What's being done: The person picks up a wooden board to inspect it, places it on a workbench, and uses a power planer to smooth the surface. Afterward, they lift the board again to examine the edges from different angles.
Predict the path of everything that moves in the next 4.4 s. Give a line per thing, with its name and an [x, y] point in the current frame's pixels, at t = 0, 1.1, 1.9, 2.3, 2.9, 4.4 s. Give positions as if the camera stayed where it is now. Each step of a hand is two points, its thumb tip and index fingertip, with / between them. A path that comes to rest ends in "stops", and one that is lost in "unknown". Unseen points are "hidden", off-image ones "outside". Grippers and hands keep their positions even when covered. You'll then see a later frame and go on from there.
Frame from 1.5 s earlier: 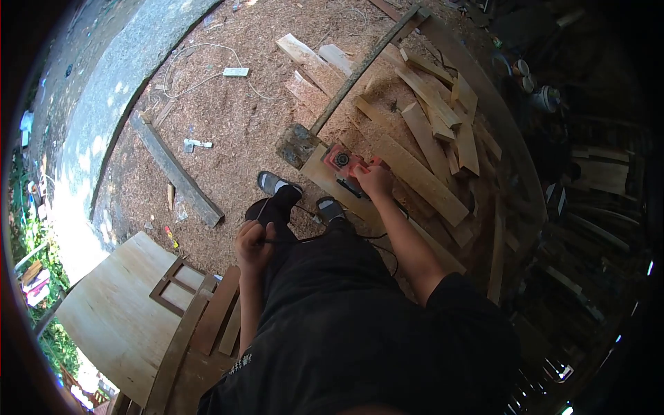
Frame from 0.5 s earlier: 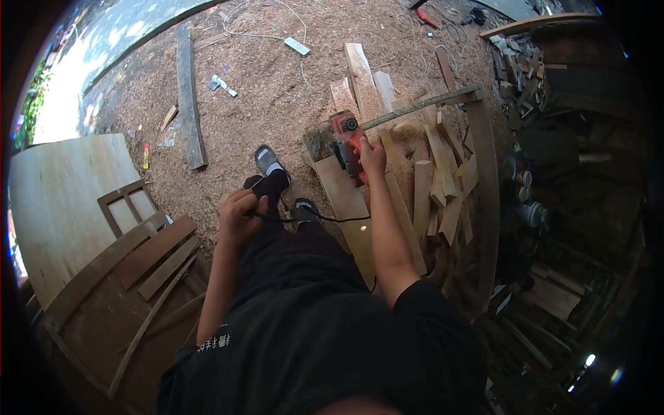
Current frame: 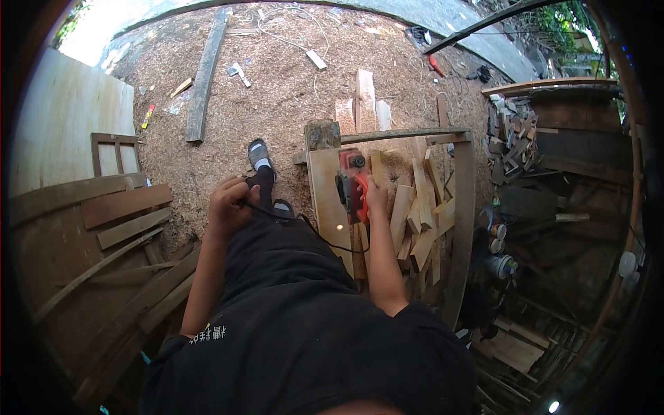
red electric planer: [354, 184] [346, 308] [356, 378] [359, 390] [358, 396] [355, 359]
black power cord: [278, 217] [285, 363] outside outside outside [343, 409]
left hand: [257, 188]/[240, 200] [270, 353]/[257, 360] outside outside outside [339, 404]/[331, 409]
right hand: [370, 174]/[359, 185] [362, 306]/[352, 310] [366, 378]/[360, 378] [367, 390]/[363, 391] [364, 396]/[361, 398] [362, 362]/[361, 361]

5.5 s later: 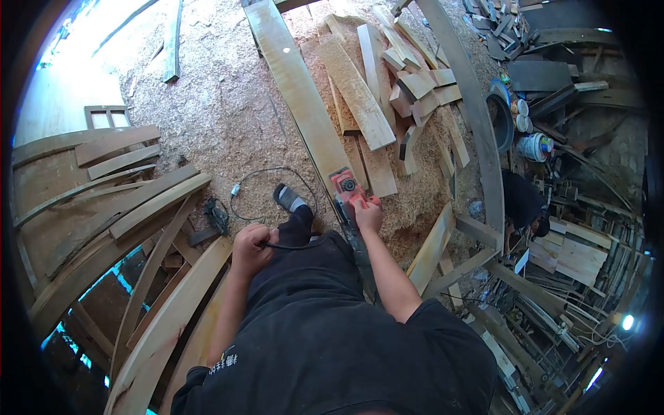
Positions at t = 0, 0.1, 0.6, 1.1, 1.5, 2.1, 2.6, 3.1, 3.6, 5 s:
red electric planer: [351, 194] [348, 191] [339, 171] [329, 153] [320, 133] [304, 94] [293, 65] [284, 48] [272, 26] outside
black power cord: [288, 247] [283, 244] [268, 229] [255, 211] [243, 168] [228, 86] [227, 41] [222, 22] outside outside
left hand: [277, 231]/[263, 243] [272, 228]/[257, 240] [254, 216]/[238, 229] [239, 202]/[221, 215] [225, 158]/[208, 170] [215, 79]/[197, 88] [215, 37]/[197, 43] [211, 19]/[195, 24] outside outside
right hand: [358, 199]/[362, 205] [357, 195]/[361, 201] [348, 174]/[353, 183] [337, 153]/[342, 164] [328, 133]/[335, 145] [310, 94]/[317, 108] [298, 65]/[305, 79] [290, 47]/[296, 60] [277, 25]/[282, 38] outside

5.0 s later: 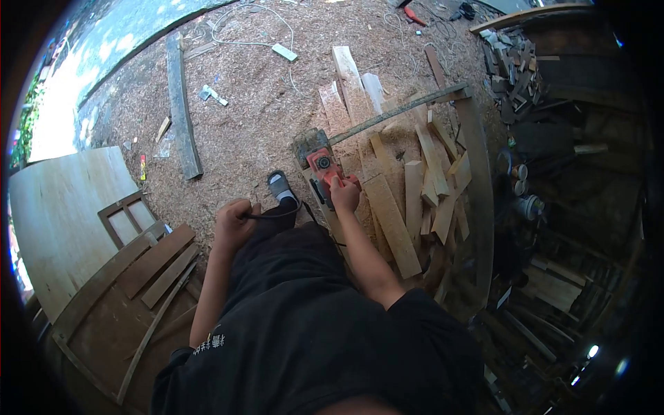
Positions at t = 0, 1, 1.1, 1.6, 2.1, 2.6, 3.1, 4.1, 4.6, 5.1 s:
red electric planer: [326, 174] [360, 233] [363, 244] [385, 291] [402, 329] [418, 347] [415, 327] [413, 306] [415, 300] [415, 296]
black power cord: [273, 216] [283, 244] [287, 255] [306, 294] [328, 332] [355, 345] [356, 327] [341, 312] stops
left hand: [257, 206]/[242, 218] [244, 286]/[237, 299] [256, 308]/[249, 320] [303, 374]/[297, 381] [351, 398]/[342, 402] [375, 394]/[370, 388] [365, 365]/[363, 361] [375, 347]/[369, 343] [382, 342]/[378, 339] [385, 342]/[381, 339]
right hand: [335, 176]/[336, 186] [370, 225]/[362, 231] [373, 238]/[365, 242] [393, 288]/[386, 290] [409, 327]/[408, 327] [422, 348]/[421, 347] [420, 327]/[420, 327] [418, 308]/[418, 305] [418, 302]/[420, 300] [421, 300]/[423, 296]

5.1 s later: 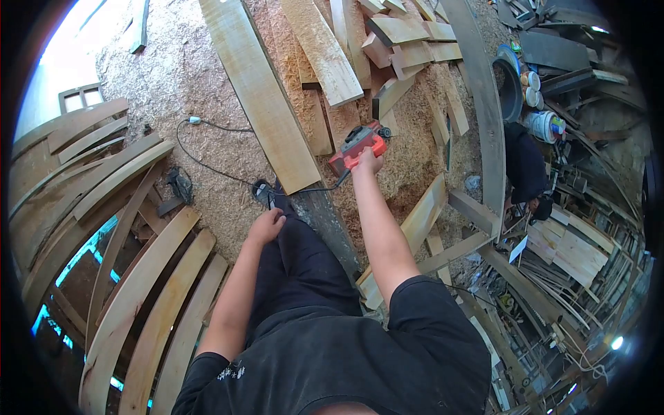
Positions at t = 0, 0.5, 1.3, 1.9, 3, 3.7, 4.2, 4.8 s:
red electric planer: [360, 148] [370, 145] [376, 145] stops
long pale wooden board: [255, 85] [255, 85] [244, 79] [93, 152] hidden hidden hidden [29, 145]
black power cord: [247, 183] [236, 180] [200, 352] stops
left hand: [284, 218]/[281, 213] [279, 216]/[276, 210] [285, 188]/[284, 176] [230, 265]/[204, 220] unknown
right hand: [366, 147]/[373, 146] [376, 139]/[384, 141] [310, 175]/[313, 163] [277, 244]/[289, 193] unknown

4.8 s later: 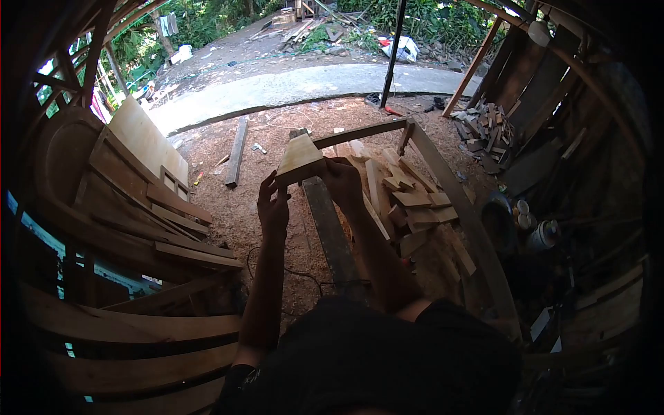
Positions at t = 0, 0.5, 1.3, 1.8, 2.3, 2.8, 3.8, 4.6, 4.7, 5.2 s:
long pale wooden board: [300, 158] [303, 160] [301, 155] [300, 157] [300, 157] [300, 158] [307, 154] [317, 164] [317, 169] [323, 199]
left hand: [282, 181]/[275, 172] [283, 184]/[277, 177] [281, 182]/[275, 176] [278, 183]/[272, 176] [278, 184]/[271, 178] [280, 180]/[274, 173] [286, 173]/[279, 166] [302, 186]/[295, 175] [306, 196]/[298, 185] [326, 258]/[319, 244]
right hand: [318, 165]/[319, 161] [317, 164]/[319, 158] [314, 160]/[317, 153] [311, 163]/[320, 163] [310, 164]/[319, 164] [314, 164]/[324, 166] [322, 162]/[330, 166] [341, 179]/[343, 177] [343, 188]/[346, 186] [355, 241]/[355, 246]

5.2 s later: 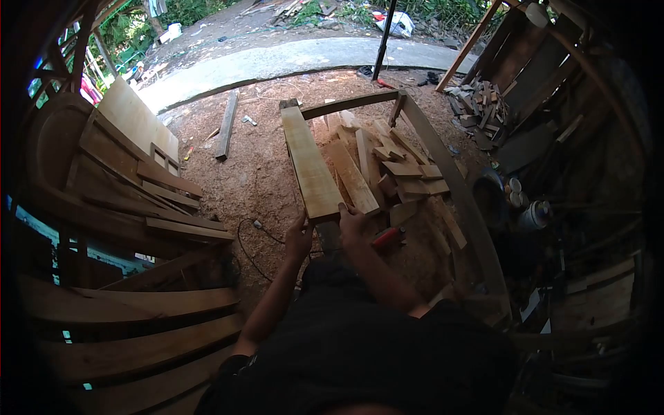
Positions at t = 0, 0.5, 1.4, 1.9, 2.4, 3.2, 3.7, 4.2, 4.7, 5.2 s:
long pale wooden board: [309, 161] [312, 166] [324, 92] [321, 74] [311, 83] [287, 86] [293, 58] [299, 108] [312, 182] [315, 190]
left hand: [312, 220]/[306, 207] [299, 264]/[299, 257] [307, 124]/[308, 113] [327, 90]/[323, 72] [315, 96]/[304, 90] [243, 87]/[241, 70] [275, 141]/[252, 117] [272, 85]/[262, 76] [299, 160]/[291, 154] [303, 185]/[297, 181]
right hand: [341, 203]/[342, 209] [346, 217]/[351, 219] [363, 102]/[372, 96] [338, 77]/[346, 63] [319, 57]/[317, 41] [304, 148]/[324, 123] [312, 62]/[331, 34] [319, 182]/[330, 163] [324, 212]/[333, 208] [329, 210]/[337, 209]

